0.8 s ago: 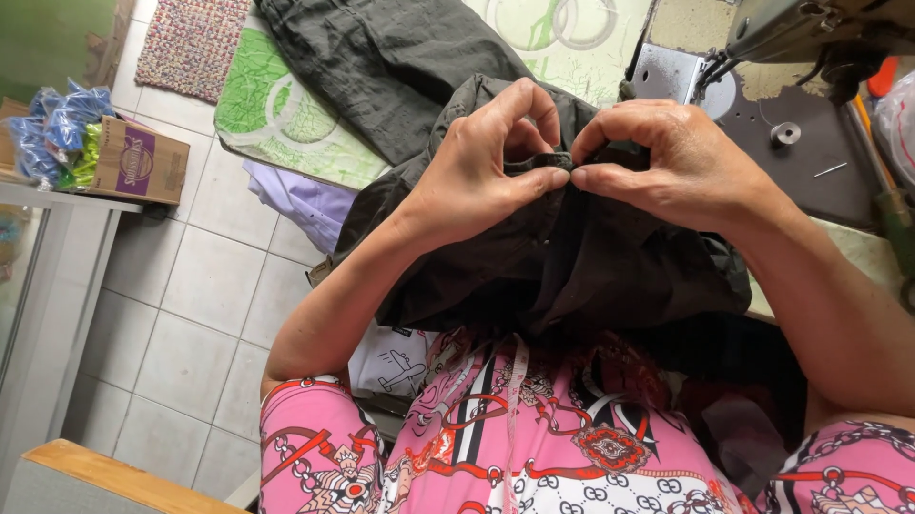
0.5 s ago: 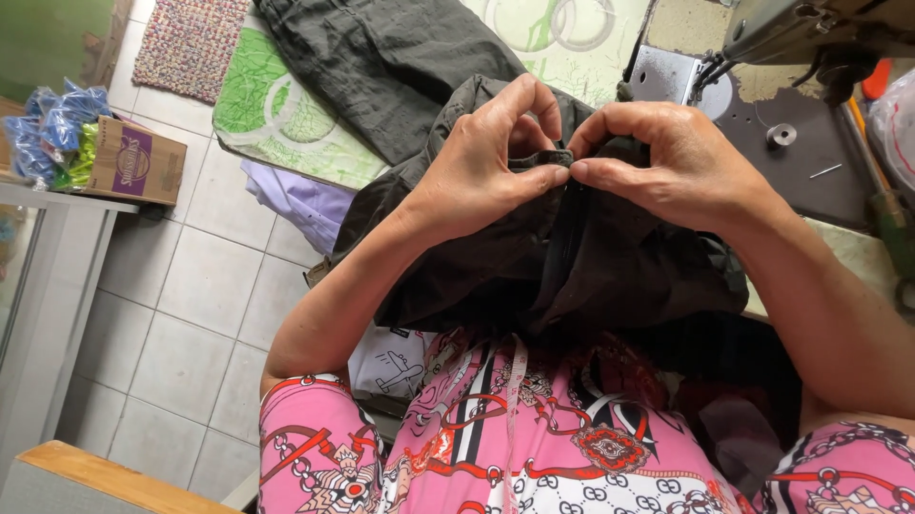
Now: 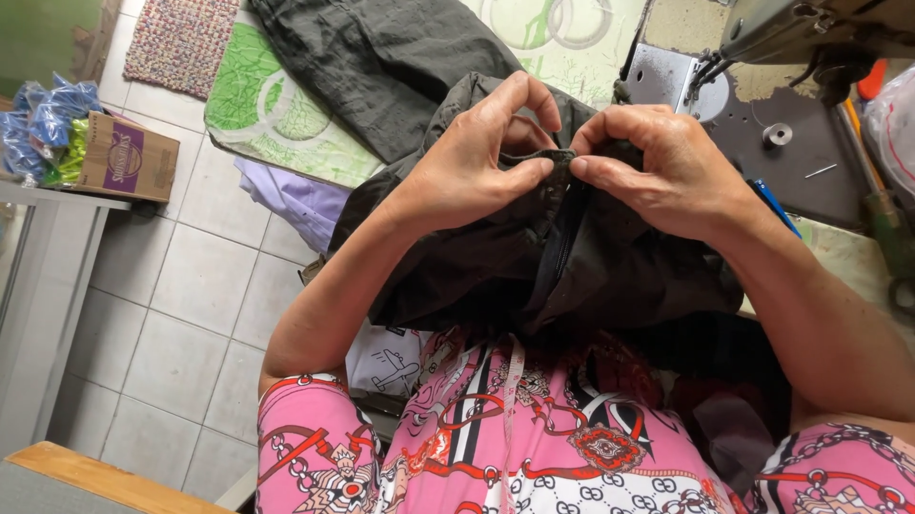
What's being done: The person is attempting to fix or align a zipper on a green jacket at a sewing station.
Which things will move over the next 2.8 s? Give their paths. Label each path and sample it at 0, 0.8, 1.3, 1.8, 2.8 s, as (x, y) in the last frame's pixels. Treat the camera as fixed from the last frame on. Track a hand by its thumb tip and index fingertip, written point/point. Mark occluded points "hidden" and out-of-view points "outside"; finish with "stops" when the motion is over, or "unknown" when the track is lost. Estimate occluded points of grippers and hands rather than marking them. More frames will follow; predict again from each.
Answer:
dark green jacket: (532, 226) (534, 230) (537, 233) (526, 237) (489, 204)
left hand: (548, 163)/(551, 132) (567, 178)/(556, 137) (571, 179)/(561, 138) (560, 183)/(554, 135) (529, 243)/(519, 235)
right hand: (575, 162)/(582, 161) (587, 169)/(585, 167) (604, 179)/(593, 169) (582, 181)/(588, 168) (597, 91)/(613, 80)

